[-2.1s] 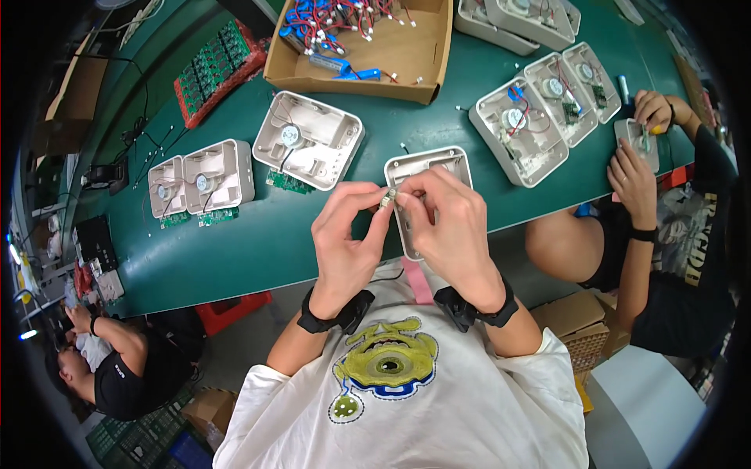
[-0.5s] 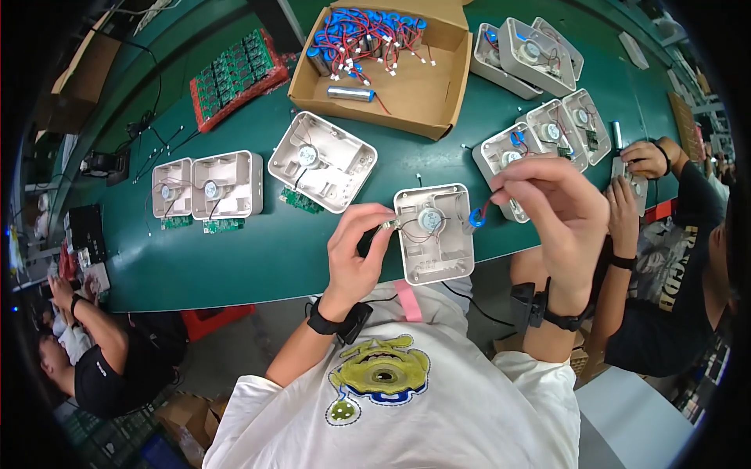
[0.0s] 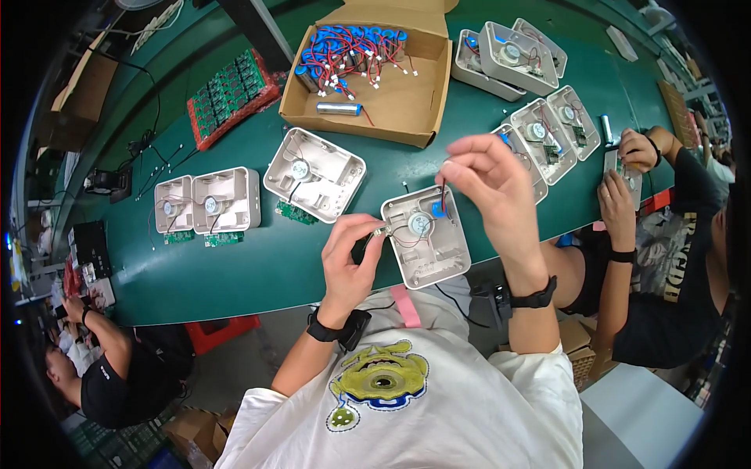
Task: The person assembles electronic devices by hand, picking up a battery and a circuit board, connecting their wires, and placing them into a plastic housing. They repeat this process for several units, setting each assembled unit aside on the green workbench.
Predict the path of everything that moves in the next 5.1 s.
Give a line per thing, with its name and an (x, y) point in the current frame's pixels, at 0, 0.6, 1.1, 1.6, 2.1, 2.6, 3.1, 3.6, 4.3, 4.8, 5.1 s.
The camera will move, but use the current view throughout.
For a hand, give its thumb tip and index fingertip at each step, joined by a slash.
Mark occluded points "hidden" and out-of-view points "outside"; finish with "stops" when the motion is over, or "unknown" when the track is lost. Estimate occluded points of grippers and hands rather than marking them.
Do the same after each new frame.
white plastic housing with speaker: (426, 237) (426, 237) (426, 237) (426, 237) (426, 237) (426, 237) (426, 237) (422, 232) (481, 179) stops
white plastic housing with speaker: (315, 174) (315, 174) (315, 174) (315, 174) (315, 174) (315, 174) (315, 174) (315, 174) (315, 175) (372, 245) (381, 245)
small green circuit board: (380, 231) (379, 230) (386, 236) (389, 237) (384, 235) (380, 227) (406, 263) hidden hidden hidden hidden
small green circuit board: (296, 213) (296, 213) (296, 213) (296, 213) (296, 213) (296, 213) (296, 213) (296, 213) (291, 212) (337, 243) (335, 243)
blue cylindrical battery with wires: (439, 211) hidden hidden hidden hidden (439, 234) (435, 207) (438, 217) (502, 170) stops
left hand: (381, 237)/(379, 224) (383, 235)/(380, 221) (386, 241)/(383, 226) (384, 241)/(384, 228) (383, 240)/(383, 228) (384, 234)/(381, 219) (390, 246)/(384, 236) (417, 272)/(421, 257) (337, 227)/(334, 213) (373, 294)/(367, 279) (341, 263)/(328, 243)
right hand: (447, 170)/(444, 151) (420, 227)/(415, 203) (405, 238)/(408, 219) (409, 239)/(416, 220) (404, 235)/(412, 215) (441, 257)/(436, 235) (440, 257)/(454, 216) (414, 277)/(442, 226) (482, 217)/(502, 203) (376, 215)/(381, 187) (393, 210)/(400, 195)

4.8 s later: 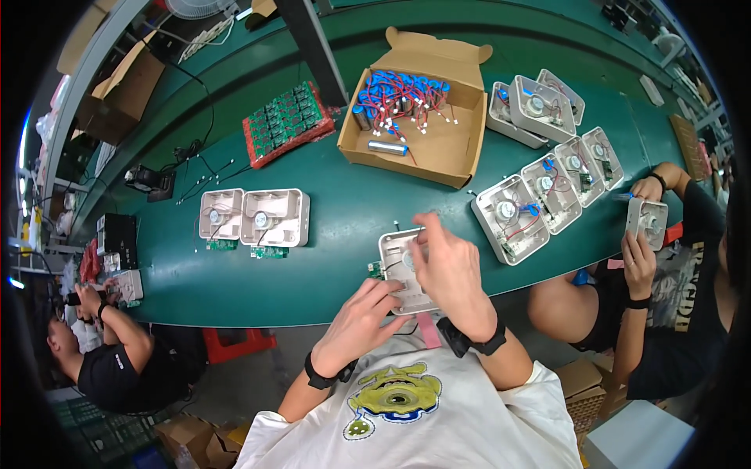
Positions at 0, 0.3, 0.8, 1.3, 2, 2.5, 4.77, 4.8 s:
small green circuit board: (375, 269) (375, 268) (381, 264) (387, 267) (395, 271) (397, 273) (384, 262) (385, 265)
left hand: (404, 317)/(400, 303) (378, 286)/(369, 267) (389, 270)/(383, 259) (393, 273)/(388, 261) (392, 278)/(393, 264) (396, 278)/(393, 262) (385, 272)/(384, 260) (386, 272)/(385, 260)
right hand: (414, 245)/(421, 221) (432, 240)/(438, 228) (444, 240)/(440, 235) (426, 274)/(428, 267) (409, 269)/(412, 266) (411, 271)/(413, 270) (466, 209)/(446, 200) (462, 213)/(443, 205)

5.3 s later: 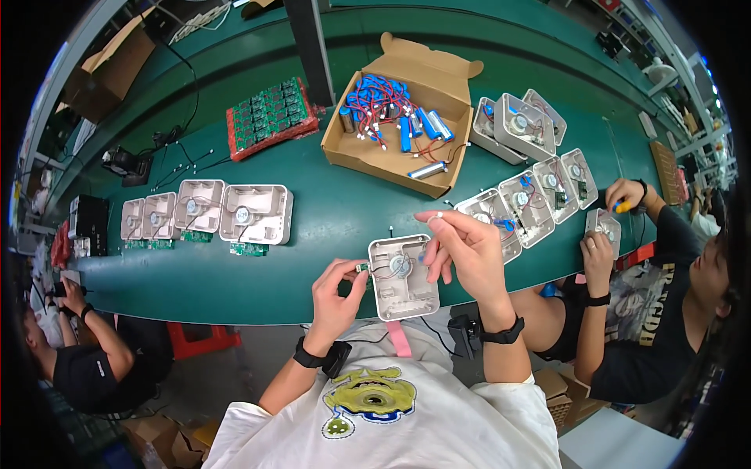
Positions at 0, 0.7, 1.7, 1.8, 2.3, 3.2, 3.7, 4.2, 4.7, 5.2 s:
white plastic housing with speaker: (404, 277) (404, 277) (404, 277) (404, 277) (404, 277) (404, 277) (404, 277) (405, 270) (460, 252) (493, 223)
small green circuit board: (361, 269) (367, 266) (378, 269) (378, 269) (377, 270) (370, 260) (398, 301) hidden hidden hidden
blue cylindrical battery with wires: (424, 256) (405, 261) (411, 255) (411, 254) (410, 254) (416, 253) (415, 265) (422, 260) (472, 245) (505, 219)
left hand: (364, 273)/(364, 262) (367, 273)/(368, 261) (370, 275)/(368, 261) (369, 275)/(368, 261) (368, 274)/(369, 261) (369, 268)/(371, 256) (386, 291)/(382, 285) (384, 304)/(390, 291) (236, 249)/(237, 244) (158, 224)/(145, 212)
right hand: (434, 220)/(415, 217) (412, 244)/(407, 236) (385, 276)/(388, 273) (387, 275)/(388, 272) (388, 275)/(390, 272) (419, 264)/(422, 241) (391, 329)/(420, 268) (394, 307)/(420, 260) (441, 279)/(467, 256) (488, 242)/(519, 220)

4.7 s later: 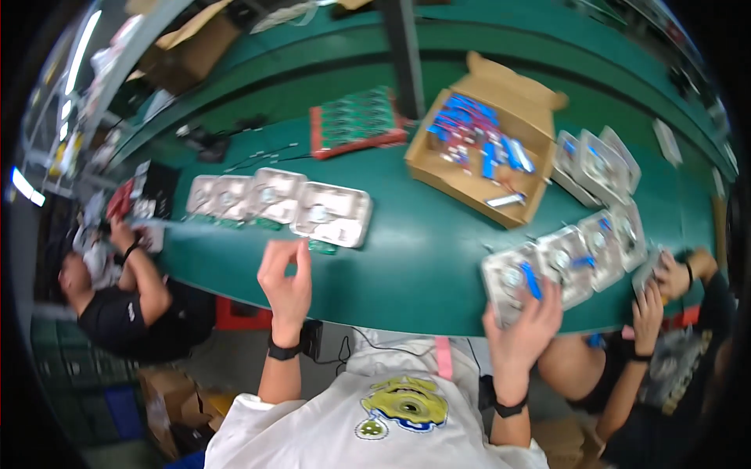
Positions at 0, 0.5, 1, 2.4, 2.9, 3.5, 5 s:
white plastic housing with speaker: (518, 285) (554, 260) stops
white plastic housing with speaker: (331, 215) (331, 215) (407, 239) (467, 284) (462, 289) (467, 305) (476, 298)
white plastic housing with speaker: (276, 196) (276, 196) (341, 215) (404, 235) stops
white plastic housing with speaker: (231, 198) (231, 198) (282, 210) (350, 235) stops
white plastic housing with speaker: (202, 196) (200, 194) (238, 196) (258, 239) (315, 220) stops
small green circuit board: (319, 246) (319, 246) (385, 276) (441, 310) (432, 305) (424, 296) (438, 287)
small green circuit board: (268, 225) (268, 225) (329, 248) (387, 270) stops
blue cylindrical battery with wires: (530, 280) (566, 259) stops
left hand: (302, 245)/(304, 241) (224, 204)/(212, 191) (266, 217)/(256, 201) (275, 268)/(270, 264) (332, 259)/(329, 253) (426, 307)/(425, 288) (435, 293)/(439, 278)
right hand: (494, 308)/(524, 290) (546, 279)/(578, 262) (385, 289)/(375, 245) (461, 320)/(483, 266) (463, 292)/(491, 249) (466, 256)/(465, 247) (462, 293)/(465, 288)

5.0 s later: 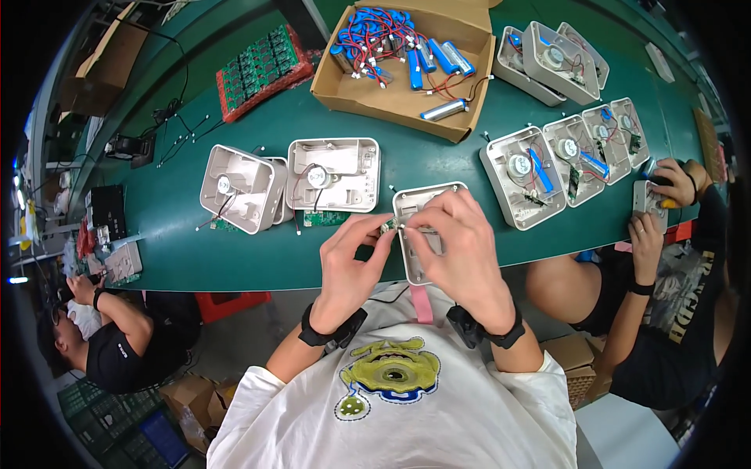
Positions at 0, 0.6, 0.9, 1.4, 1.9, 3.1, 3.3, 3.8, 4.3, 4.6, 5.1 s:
blue cylindrical battery with wires: (444, 110) (444, 110) (444, 110) (444, 110) (444, 110) (462, 216) (451, 204) (460, 202) (461, 205) (456, 204) (453, 207)
right hand: (416, 230)/(418, 224) (414, 232)/(416, 228) (414, 233)/(415, 229) (416, 230)/(414, 227) (514, 85)/(506, 64) (467, 194)/(468, 180) (446, 183)/(447, 175) (409, 230)/(413, 224) (412, 230)/(415, 228) (410, 228)/(413, 225) (443, 216)/(438, 184)

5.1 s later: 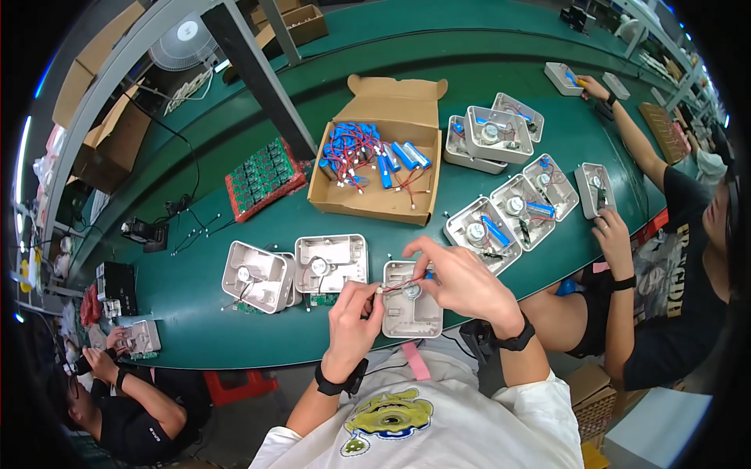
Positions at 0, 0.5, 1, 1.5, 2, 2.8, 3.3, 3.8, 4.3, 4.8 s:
white plastic housing with speaker: (412, 299) (412, 299) (411, 299) (438, 272) (468, 246) (477, 249) stops
white plastic housing with speaker: (331, 263) (331, 263) (331, 263) (331, 263) (345, 269) (392, 289) stops
small green circuit board: (378, 292) (381, 310) (416, 325) hidden hidden hidden hidden hidden hidden hidden
small green circuit board: (323, 300) (323, 300) (323, 300) (323, 300) (331, 304) (357, 289) (365, 285) (367, 286) (367, 288) (365, 292)
blue cylindrical battery with wires: (427, 276) (425, 280) (426, 284) (445, 258) (482, 233) (477, 239) stops
left hand: (379, 296)/(378, 284) (380, 296)/(377, 286) (402, 319)/(399, 312) (376, 322)/(377, 310) (382, 307)/(377, 294) (366, 296)/(361, 282) (374, 292)/(368, 281) (375, 294)/(370, 283) stops
right hand: (420, 283)/(411, 260) (435, 325)/(442, 287) (408, 353)/(420, 295) (434, 314)/(443, 278) (470, 275)/(484, 250) (398, 272)/(394, 269) (416, 264)/(413, 258) (422, 253)/(421, 249) (389, 287)/(393, 287) (387, 287)/(389, 285)

